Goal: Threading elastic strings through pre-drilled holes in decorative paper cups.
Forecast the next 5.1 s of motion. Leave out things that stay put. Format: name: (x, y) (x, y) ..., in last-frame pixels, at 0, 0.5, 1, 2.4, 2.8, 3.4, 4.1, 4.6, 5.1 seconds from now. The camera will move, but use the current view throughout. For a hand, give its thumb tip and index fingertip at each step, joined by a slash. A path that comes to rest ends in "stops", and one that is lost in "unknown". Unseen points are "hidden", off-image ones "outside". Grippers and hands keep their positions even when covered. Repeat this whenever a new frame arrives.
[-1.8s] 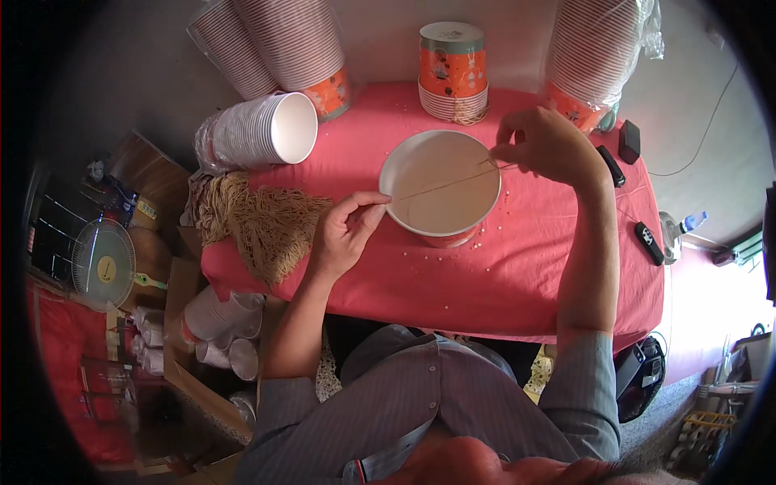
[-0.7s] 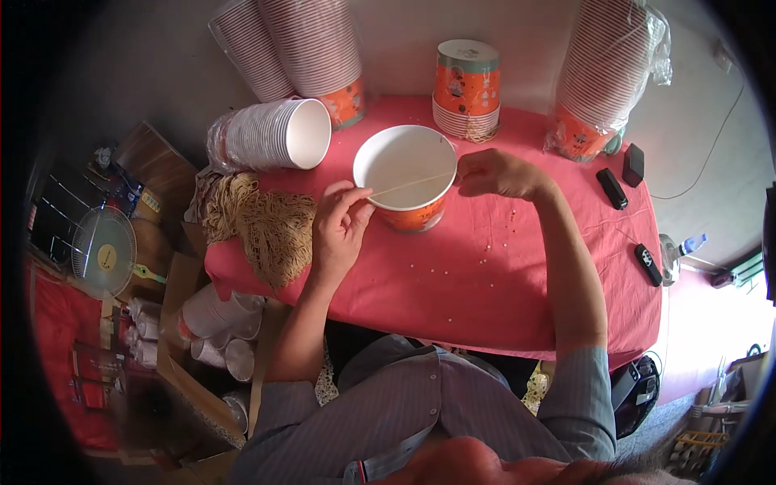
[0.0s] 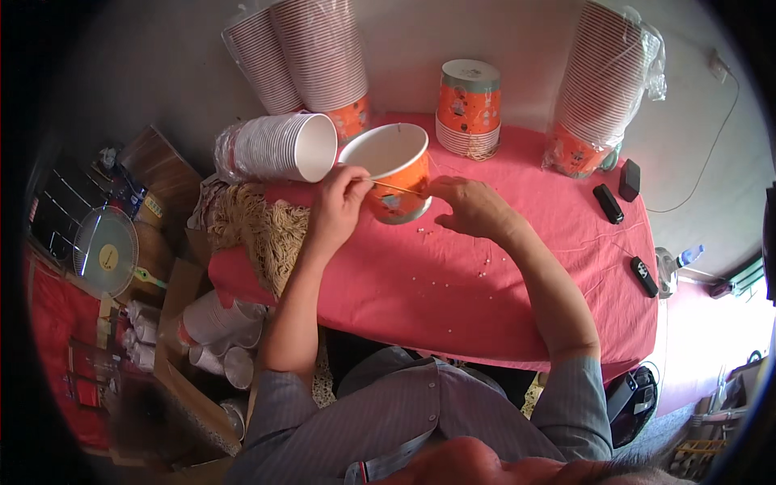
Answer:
orange patterned paper cup: (389, 172) (401, 158) (489, 40) (470, 92) stops
left hand: (370, 184)/(365, 176) (339, 129)/(343, 122) (392, 165)/(391, 158) (393, 171)/(393, 165) (394, 172)/(394, 166) (393, 174)/(392, 169) (274, 159)/(274, 150) (292, 156)/(288, 155) (299, 154)/(293, 152)
right hand: (444, 223)/(427, 201) (441, 199)/(444, 173) (539, 44)/(529, 58) (500, 65)/(500, 78) (500, 68)/(501, 80) (451, 65)/(467, 52) (433, 89)/(431, 67) (298, 155)/(301, 156) (317, 147)/(329, 149)

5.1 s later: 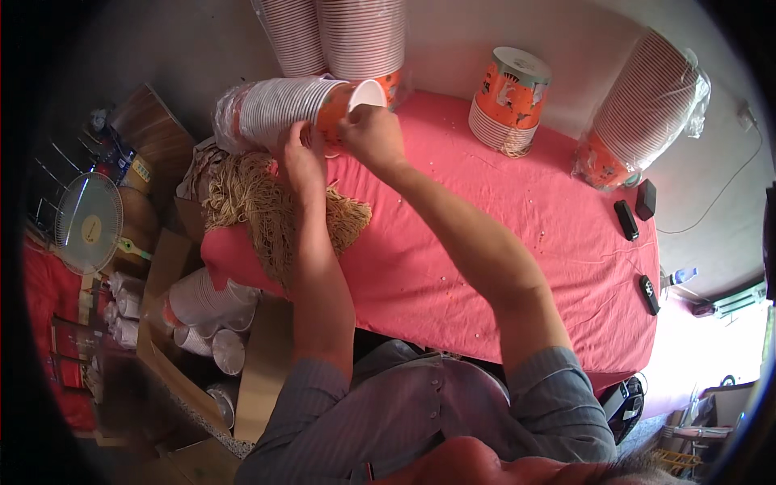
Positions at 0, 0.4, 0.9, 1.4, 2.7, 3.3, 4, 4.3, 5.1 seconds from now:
orange patterned paper cup: (349, 114) (446, 195) (469, 214) (471, 216) (510, 232) (510, 232) (434, 227) (457, 234) (480, 235)
tan elastic string: hidden hidden hidden hidden (528, 262) (505, 301) (514, 276) (517, 281) (514, 284)
left hand: (316, 127)/(309, 124) (298, 132)/(295, 130) (303, 206)/(304, 198) (315, 218)/(317, 210) (504, 240)/(515, 229) (430, 267)/(432, 226) (425, 249)/(418, 241) (435, 240)/(430, 206) (438, 243)/(434, 232)
right hand: (344, 122)/(355, 125) (480, 225)/(483, 223) (508, 257)/(504, 250) (504, 255)/(505, 250) (532, 241)/(496, 203) (484, 251)/(474, 255) (472, 217)/(460, 216) (474, 223)/(466, 215) (473, 238)/(466, 229)

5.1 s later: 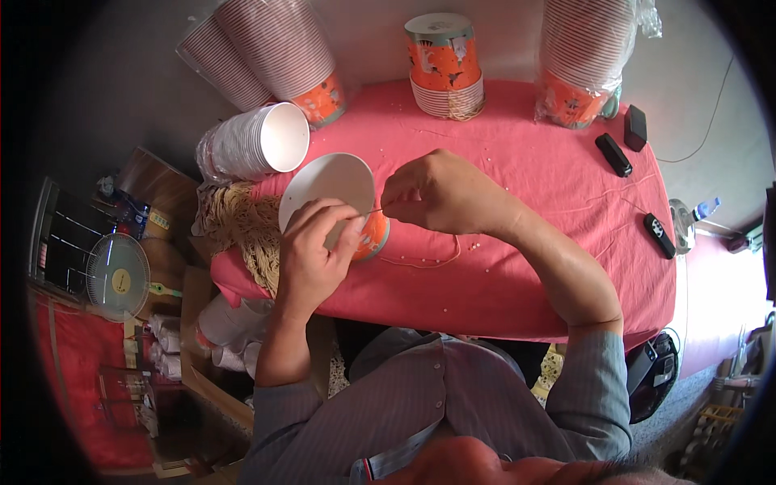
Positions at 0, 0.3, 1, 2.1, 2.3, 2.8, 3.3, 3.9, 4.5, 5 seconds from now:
orange patterned paper cup: (335, 209) (337, 204) (336, 204) (340, 202) (338, 205) (338, 205) (336, 204) (336, 205) (330, 196) (326, 174)
tan elastic string: (457, 250) (457, 250) (456, 251) (457, 247) (456, 247) (456, 247) (457, 246) (457, 246) (425, 249) (374, 193)
left hand: (362, 224)/(355, 214) (353, 229)/(344, 226) (353, 234)/(344, 227) (359, 216)/(359, 196) (360, 214)/(362, 200) (365, 209)/(367, 206) (357, 201)/(358, 187) (369, 209)/(370, 200) (373, 241)/(371, 234) (371, 236)/(366, 226)
right hand: (397, 211)/(390, 204) (397, 207)/(393, 201) (387, 211)/(382, 206) (393, 208)/(392, 199) (393, 209)/(392, 200) (397, 207)/(389, 198) (392, 209)/(392, 200) (394, 206)/(392, 199) (395, 207)/(395, 205) (387, 194)/(384, 211)

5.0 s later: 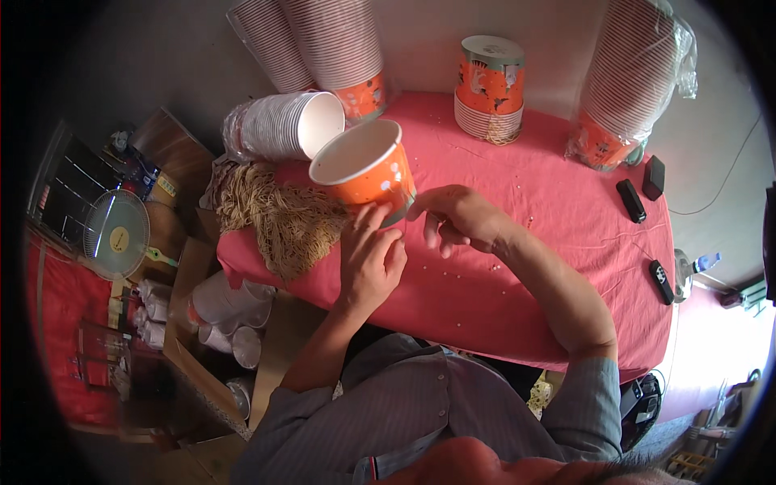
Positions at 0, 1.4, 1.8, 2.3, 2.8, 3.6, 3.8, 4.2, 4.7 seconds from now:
orange patterned paper cup: (365, 172) (385, 175) stops
tan elastic string: (409, 200) (431, 196) (439, 196) (421, 216) (401, 229) (407, 204) (408, 209) (409, 230) (400, 231)
left hand: (398, 242)/(396, 231) (416, 208)/(413, 203) (435, 194)/(440, 201) (408, 198)/(418, 198) (386, 208)/(402, 205) (396, 210)/(406, 214) (409, 222)/(410, 218) (408, 239)/(405, 232) (396, 241)/(393, 233)
right hand: (423, 203)/(416, 219) (447, 217)/(454, 217) (455, 210)/(460, 211) (436, 234)/(443, 235) (417, 207)/(408, 221) (420, 199)/(417, 192) (419, 205)/(417, 198) (409, 226)/(408, 215) (412, 227)/(402, 219)

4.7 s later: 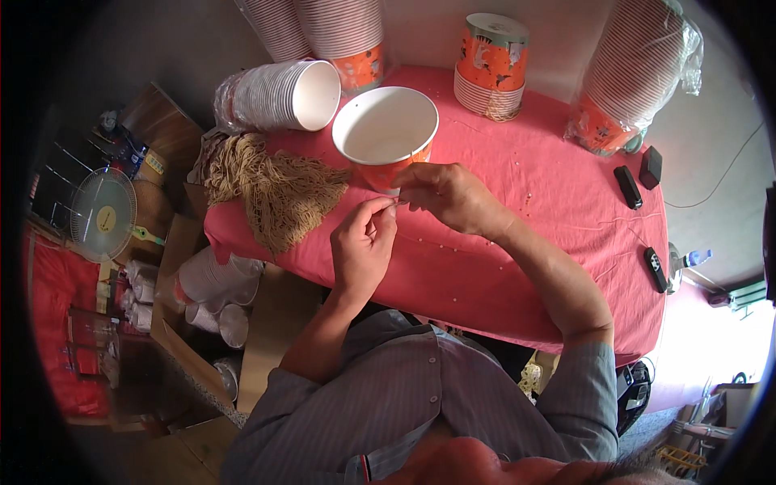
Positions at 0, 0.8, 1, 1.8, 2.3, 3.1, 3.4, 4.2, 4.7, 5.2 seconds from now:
right hand: (411, 196)/(400, 188) (408, 202)/(400, 198) (406, 201)/(398, 195) (415, 206)/(396, 182) (412, 209)/(390, 183) (411, 209)/(387, 186) (415, 201)/(391, 176) (429, 205)/(420, 199) (437, 214)/(427, 211) (439, 214)/(430, 211)

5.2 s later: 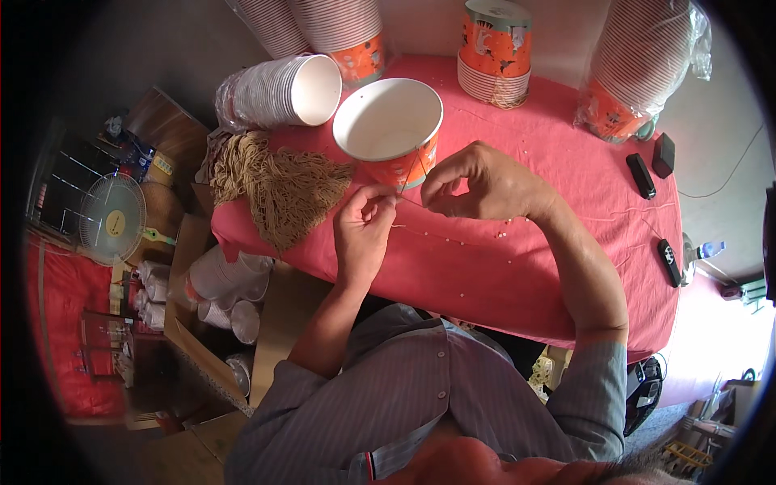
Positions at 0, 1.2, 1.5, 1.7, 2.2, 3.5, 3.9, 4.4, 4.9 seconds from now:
orange patterned paper cup: (389, 131) (389, 131) (389, 131) (389, 131) (389, 131) (392, 128) (387, 127) (395, 130) (419, 190)
tan elastic string: (403, 194) (416, 189) (416, 190) (417, 192) (417, 185) (417, 164) (431, 164) (476, 227) (435, 186)
left hand: (392, 198)/(394, 192) (402, 205)/(403, 194) (398, 205)/(407, 207) (404, 208)/(412, 213) (409, 208)/(413, 214) (409, 182)/(410, 180) (444, 198)/(443, 193) (517, 324)/(528, 313) (386, 127)/(395, 125)
right hand: (443, 207)/(433, 205) (442, 180)/(434, 175) (442, 179)/(432, 176) (441, 179)/(432, 175) (442, 171)/(434, 169) (428, 159)/(416, 148) (428, 158)/(414, 146) (424, 158)/(415, 149) (483, 178)/(479, 172)

